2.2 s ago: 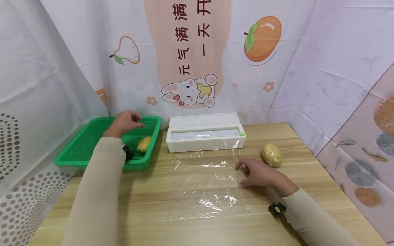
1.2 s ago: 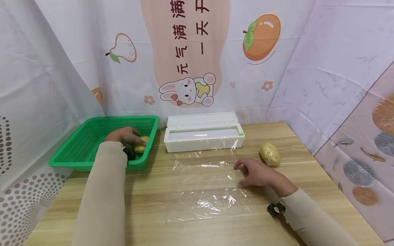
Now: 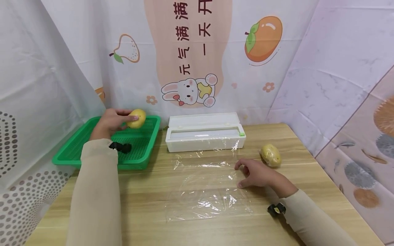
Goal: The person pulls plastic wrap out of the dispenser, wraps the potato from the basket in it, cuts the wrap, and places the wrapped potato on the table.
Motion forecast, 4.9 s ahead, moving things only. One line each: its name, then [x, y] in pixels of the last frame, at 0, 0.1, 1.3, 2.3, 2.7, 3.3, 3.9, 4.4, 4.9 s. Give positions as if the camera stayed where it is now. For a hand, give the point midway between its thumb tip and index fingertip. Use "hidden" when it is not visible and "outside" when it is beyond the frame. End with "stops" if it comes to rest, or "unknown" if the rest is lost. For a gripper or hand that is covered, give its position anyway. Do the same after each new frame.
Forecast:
yellow potato: [137, 119] [136, 117] [165, 130] [203, 173] [207, 183] stops
left hand: [133, 114] [132, 112] [162, 128] [201, 173] [206, 182] [208, 184] [207, 181] [183, 194] [172, 221]
right hand: [237, 179] [237, 179] [236, 179] [237, 179] [237, 179] [236, 179] [236, 178] [242, 179] [241, 214]

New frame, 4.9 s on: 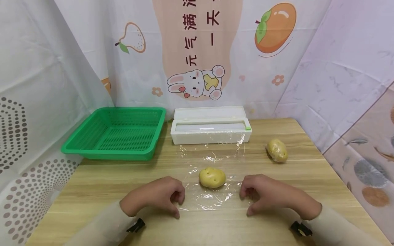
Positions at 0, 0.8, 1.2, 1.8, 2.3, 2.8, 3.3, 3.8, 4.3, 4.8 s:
clear plastic wrap sheet: [212, 181] [212, 174] [212, 170] [211, 166] [210, 165] [211, 165] [211, 164] [212, 164] [211, 160] [211, 157]
left hand: [176, 213] [175, 202] [177, 194] [178, 180] [181, 175] [183, 179] [184, 180] [181, 180] [196, 182] [205, 182]
right hand: [246, 209] [246, 201] [245, 193] [243, 181] [238, 178] [238, 179] [238, 180] [239, 180] [225, 183] [218, 183]

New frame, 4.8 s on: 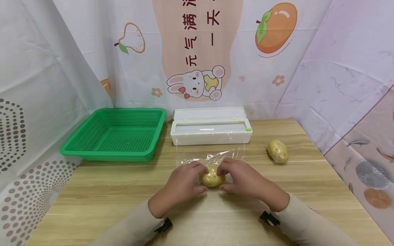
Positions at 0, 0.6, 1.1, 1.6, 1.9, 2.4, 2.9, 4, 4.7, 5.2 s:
yellow potato: [212, 177] [211, 173] [210, 169] [211, 167] [210, 166] [210, 163] [210, 161] [209, 159] [215, 161] [215, 161]
clear plastic wrap sheet: [211, 159] [210, 159] [208, 156] [210, 153] [209, 150] [208, 149] [209, 147] [208, 148] [238, 154] [238, 154]
left hand: [206, 183] [204, 177] [205, 174] [204, 169] [204, 167] [200, 163] [201, 160] [199, 153] [205, 156] [214, 150]
right hand: [218, 184] [217, 178] [215, 174] [214, 171] [213, 168] [214, 164] [215, 160] [215, 156] [234, 136] [245, 127]

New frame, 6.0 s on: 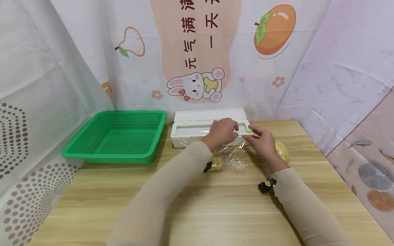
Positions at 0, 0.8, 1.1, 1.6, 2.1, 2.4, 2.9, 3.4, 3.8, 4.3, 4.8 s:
green slide cutter on the wrap dispenser: [249, 131] [250, 131] [249, 131] hidden hidden hidden hidden hidden [219, 132] [215, 132] [213, 132]
left hand: [237, 133] [247, 131] [241, 133] [244, 134] [245, 133] [244, 132] [236, 131] [226, 132] [213, 132] [208, 132] [209, 134]

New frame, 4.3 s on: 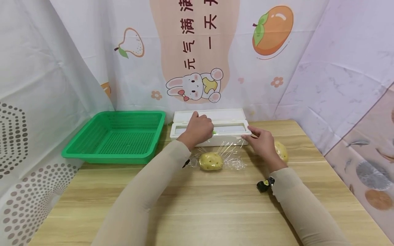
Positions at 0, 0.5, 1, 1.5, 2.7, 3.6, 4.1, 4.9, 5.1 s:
green slide cutter on the wrap dispenser: [214, 132] [212, 132] [211, 133] [203, 133] [175, 134] hidden hidden hidden hidden
left hand: [207, 133] [208, 134] [207, 134] [200, 134] [168, 137] [165, 136] [174, 137] stops

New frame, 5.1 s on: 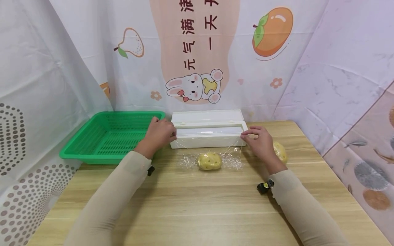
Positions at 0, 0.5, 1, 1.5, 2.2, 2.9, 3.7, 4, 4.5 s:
yellow potato: [209, 161] [209, 161] [209, 161] [209, 161] [209, 161] [209, 161] [210, 161] [212, 165] [214, 173]
clear plastic wrap sheet: [210, 152] [209, 153] [210, 157] [210, 161] [209, 163] [205, 162] [211, 163] [215, 169] [216, 179]
left hand: [173, 139] [171, 142] [168, 151] [167, 163] [169, 164] [206, 176] [201, 170] [203, 171] [204, 177]
right hand: [242, 136] [244, 140] [246, 151] [247, 164] [243, 161] [215, 152] [217, 160] [219, 166] [221, 179]

